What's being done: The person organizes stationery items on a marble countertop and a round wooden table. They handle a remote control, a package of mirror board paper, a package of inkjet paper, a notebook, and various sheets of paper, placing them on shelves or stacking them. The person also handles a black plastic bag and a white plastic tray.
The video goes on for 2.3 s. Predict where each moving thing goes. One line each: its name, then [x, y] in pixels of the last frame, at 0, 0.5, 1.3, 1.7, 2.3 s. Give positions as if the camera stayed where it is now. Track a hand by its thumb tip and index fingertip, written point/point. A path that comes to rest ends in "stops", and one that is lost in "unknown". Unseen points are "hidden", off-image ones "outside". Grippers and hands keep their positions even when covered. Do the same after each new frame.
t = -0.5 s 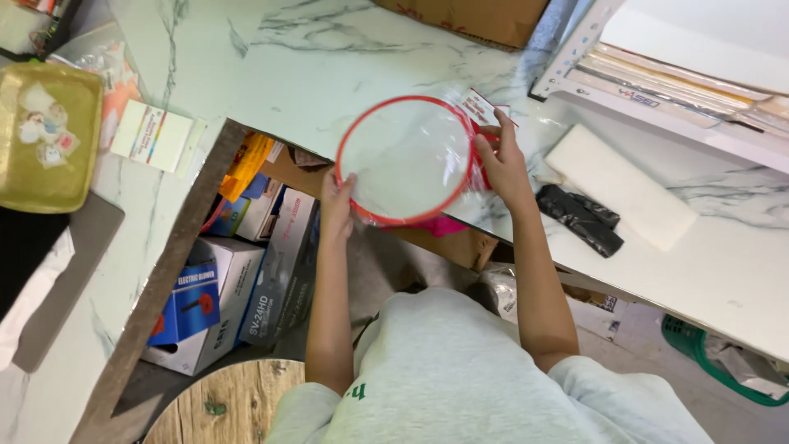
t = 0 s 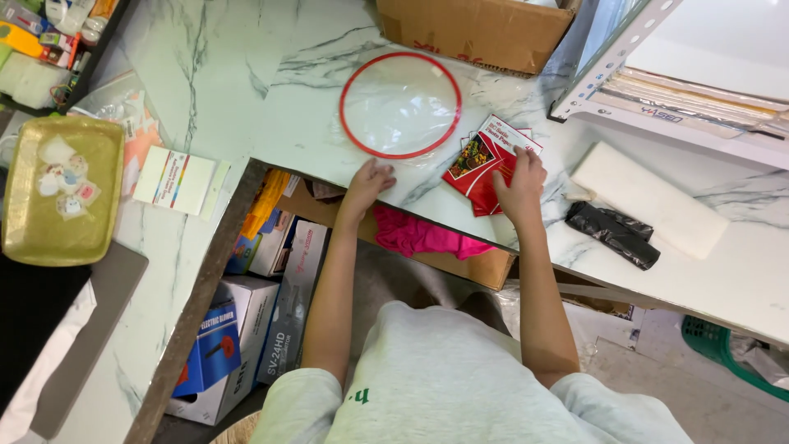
stack of red photo paper packs: [491, 165] [486, 166] [480, 179] [492, 185] [492, 177]
left hand: [383, 167]/[381, 159] [455, 174]/[450, 168] [457, 189]/[456, 186] [477, 197]/[464, 175] [476, 186]/[452, 151]
right hand: [492, 173]/[515, 145] [492, 178]/[530, 150] [507, 175]/[518, 167] [505, 174]/[528, 166] [500, 183]/[534, 152]

